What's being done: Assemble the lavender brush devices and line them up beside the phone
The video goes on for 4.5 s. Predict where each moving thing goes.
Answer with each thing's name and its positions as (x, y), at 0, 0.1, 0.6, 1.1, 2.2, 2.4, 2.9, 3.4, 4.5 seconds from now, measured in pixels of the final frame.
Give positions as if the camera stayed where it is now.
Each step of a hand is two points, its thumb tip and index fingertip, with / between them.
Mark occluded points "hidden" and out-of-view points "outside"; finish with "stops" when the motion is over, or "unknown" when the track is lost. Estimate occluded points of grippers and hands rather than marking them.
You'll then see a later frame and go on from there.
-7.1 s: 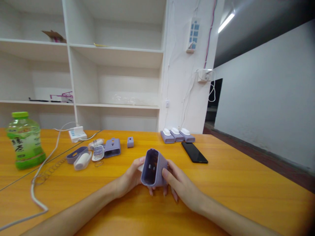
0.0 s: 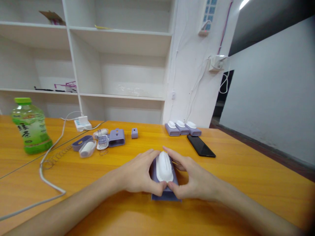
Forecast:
hollow lavender casing with white brush: (165, 174) (166, 174) (166, 176) (167, 175) (127, 131) (125, 128) (134, 129) (134, 123) (134, 120)
right hand: (171, 188)/(164, 149) (171, 187)/(164, 149) (172, 189)/(164, 158) (172, 189)/(167, 158) (172, 166)/(169, 150) (173, 167)/(168, 152) (175, 169)/(168, 155) (176, 171)/(168, 157) (169, 155)/(164, 152)

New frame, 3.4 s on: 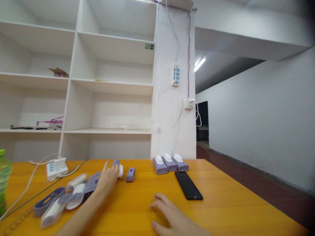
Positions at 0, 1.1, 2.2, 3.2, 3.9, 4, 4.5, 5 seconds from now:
lavender device with white brush: (159, 165) (159, 165) (157, 165) (152, 200) (152, 203) (154, 202) (154, 202) (150, 195)
clear plastic cap: hidden hidden hidden (133, 200) (126, 207) (124, 205) (115, 195) (108, 187)
left hand: (113, 174)/(119, 170) (123, 170)/(121, 162) (131, 207)/(141, 193) (140, 218)/(141, 185) (132, 223)/(140, 192) (125, 214)/(134, 186) (120, 196)/(128, 184) (142, 218)/(141, 192)
right hand: (158, 231)/(150, 212) (153, 206)/(148, 203) (153, 177)/(154, 168) (150, 192)/(152, 180) (148, 196)/(153, 193) (149, 194)/(154, 192) (150, 193)/(155, 194) (144, 202)/(149, 180)

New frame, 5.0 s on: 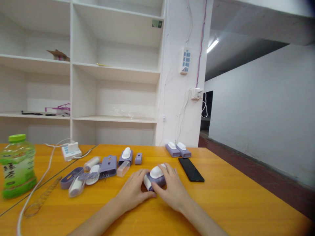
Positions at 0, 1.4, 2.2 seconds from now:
left hand: (154, 194)/(152, 174) (150, 193)/(151, 179) (145, 196)/(153, 177)
right hand: (155, 182)/(158, 164) (156, 194)/(156, 166) (157, 190)/(156, 165)

